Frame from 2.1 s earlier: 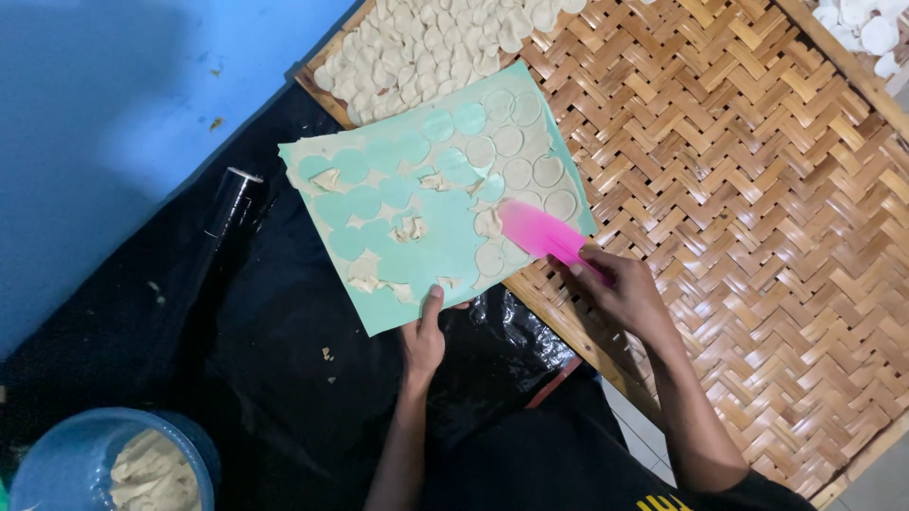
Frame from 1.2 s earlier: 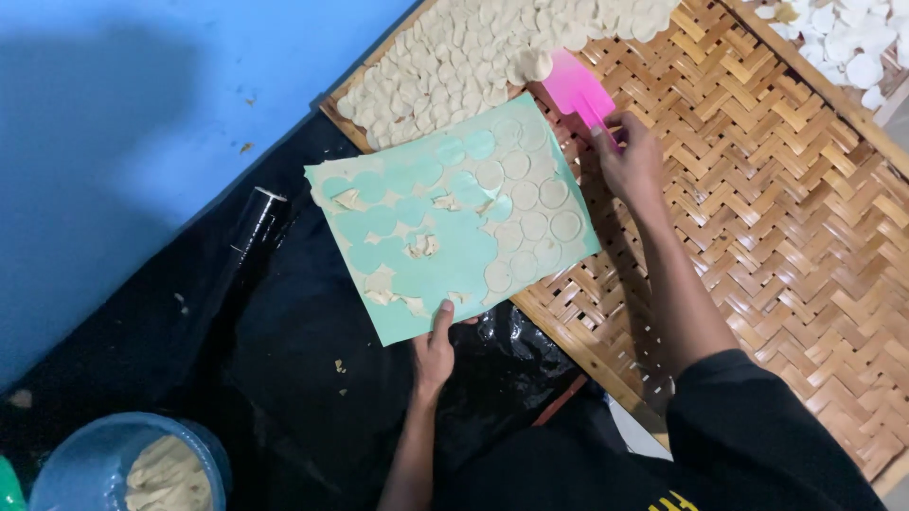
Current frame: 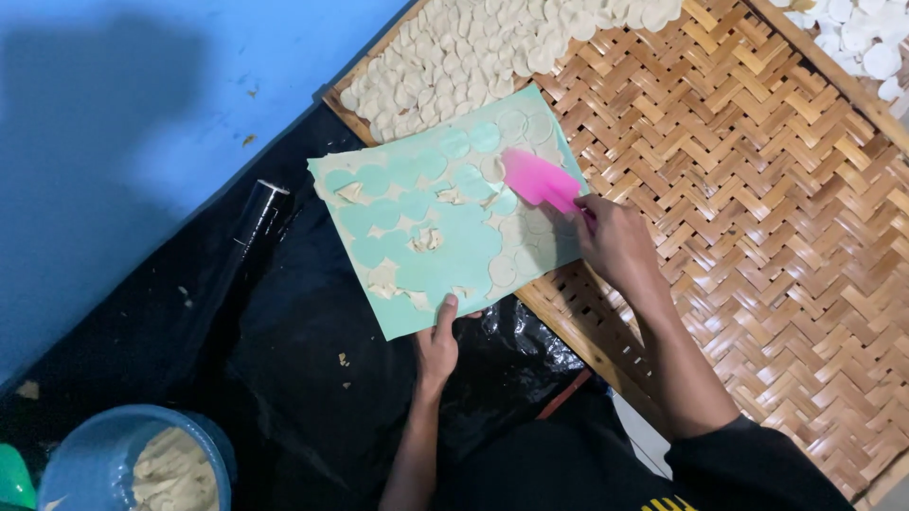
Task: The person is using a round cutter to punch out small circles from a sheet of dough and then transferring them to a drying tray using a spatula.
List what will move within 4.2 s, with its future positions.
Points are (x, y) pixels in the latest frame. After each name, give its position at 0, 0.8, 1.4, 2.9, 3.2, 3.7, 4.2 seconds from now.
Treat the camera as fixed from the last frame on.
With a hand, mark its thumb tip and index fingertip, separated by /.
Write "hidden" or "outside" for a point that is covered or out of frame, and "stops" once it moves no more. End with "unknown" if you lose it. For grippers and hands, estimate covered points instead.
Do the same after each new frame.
pink plastic spatula: (547, 186) (593, 124) (598, 80) (588, 209) (584, 207) (576, 207) (573, 211)
small dough circle: (494, 168) (553, 99) (564, 59) (554, 65) stops
right hand: (573, 215)/(578, 202) (608, 165)/(618, 157) (616, 120)/(623, 103) (609, 251)/(614, 232) (604, 243)/(608, 234) (603, 247)/(604, 233) (595, 245)/(598, 235)

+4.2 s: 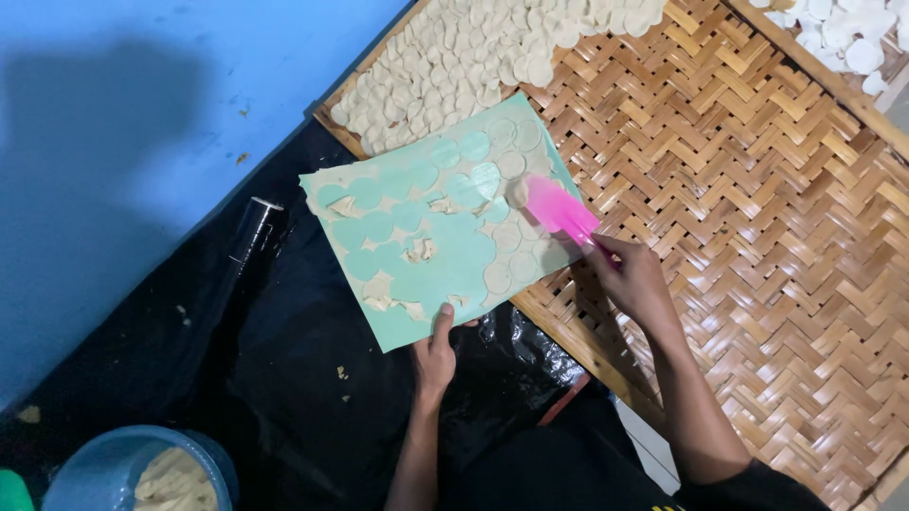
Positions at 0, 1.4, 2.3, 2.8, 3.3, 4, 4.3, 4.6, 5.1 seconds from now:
pink plastic spatula: (564, 214) (595, 77) (569, 173) (555, 171) (553, 173) (608, 74) (618, 68) (586, 153) (574, 142)
small dough circle: (521, 192) (552, 54) hidden hidden hidden hidden hidden hidden hidden
small dough circle: (511, 165) (510, 163) (511, 164) (508, 161) (502, 155) (569, 52) hidden hidden hidden
right hand: (587, 248)/(589, 237) (607, 112)/(619, 104) (593, 208)/(600, 195) (581, 205)/(586, 188) (578, 206)/(582, 199) (621, 111)/(631, 95) (631, 119)/(641, 97) (607, 195)/(616, 180) (593, 178)/(599, 175)

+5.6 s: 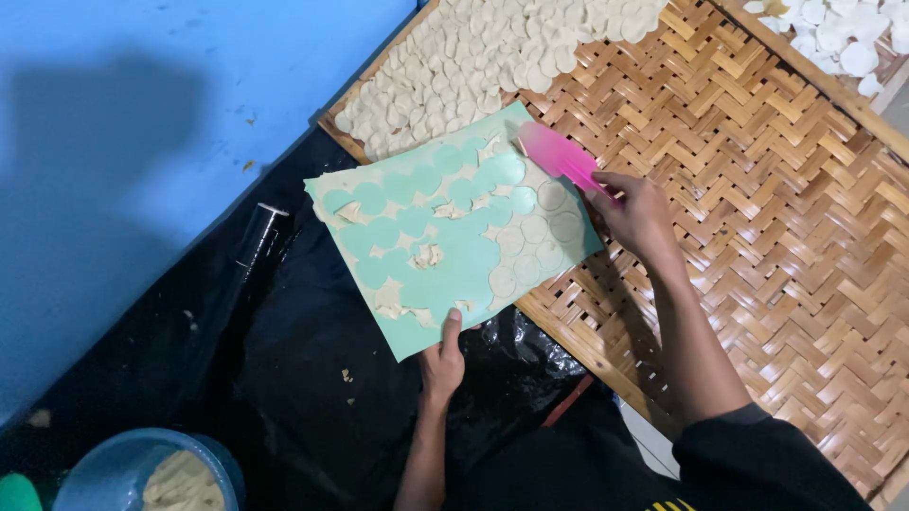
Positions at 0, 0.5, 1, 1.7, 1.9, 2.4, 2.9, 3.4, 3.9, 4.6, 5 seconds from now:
pink plastic spatula: (564, 159) (610, 97) (617, 67) (543, 160) (541, 160) (483, 210) (560, 154) (539, 156) (620, 96) (657, 66) (617, 204)
small dough circle: (523, 145) (575, 68) hidden hidden hidden hidden hidden hidden hidden hidden hidden
small dough circle: (496, 141) (502, 141) (500, 143) (501, 140) (502, 139) (502, 138) (503, 138) (495, 143) (589, 68) hidden hidden
right hand: (591, 192)/(596, 175) (622, 142)/(632, 130) (632, 108)/(641, 92) (580, 193)/(582, 175) (570, 197)/(571, 193) (543, 236)/(522, 212) (580, 192)/(584, 176) (570, 190)/(574, 173) (631, 140)/(638, 132) (663, 119)/(672, 99) (639, 243)/(649, 230)

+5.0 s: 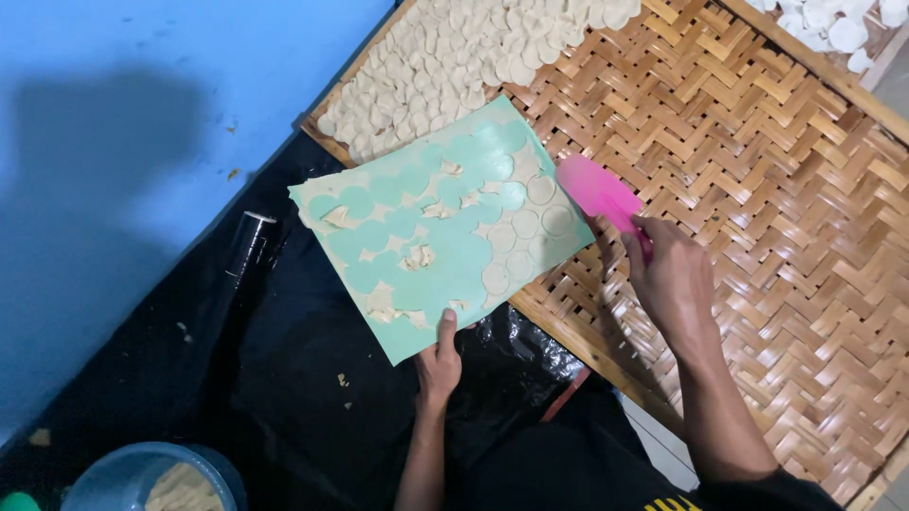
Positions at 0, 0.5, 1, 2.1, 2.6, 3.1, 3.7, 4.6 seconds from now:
mint green plastic sheet: (442, 229) (442, 229) (441, 229) (442, 226) (442, 227) (414, 246) (384, 237) (381, 239)
pink plastic spatula: (604, 196) (592, 205) (583, 211) (623, 47) (590, 174) (594, 224) (564, 209) (543, 213)
small dough circle: (541, 189) (542, 190) (536, 188) (590, 21) hidden hidden hidden hidden
small dough circle: (557, 220) (557, 222) (555, 221) (557, 218) (559, 218) (539, 216) (503, 193) (495, 194)
left hand: (450, 313)/(464, 309) (450, 314)/(463, 308) (451, 314)/(461, 307) (450, 314)/(460, 310) (451, 311)/(470, 307) (450, 332)/(440, 313) (435, 322)/(443, 310) (440, 325)/(438, 310)
right hand: (627, 235)/(637, 221) (615, 240)/(625, 232) (613, 245)/(616, 227) (637, 92)/(647, 76) (621, 216)/(627, 197) (618, 272)/(625, 252) (591, 250)/(596, 232) (575, 246)/(578, 235)

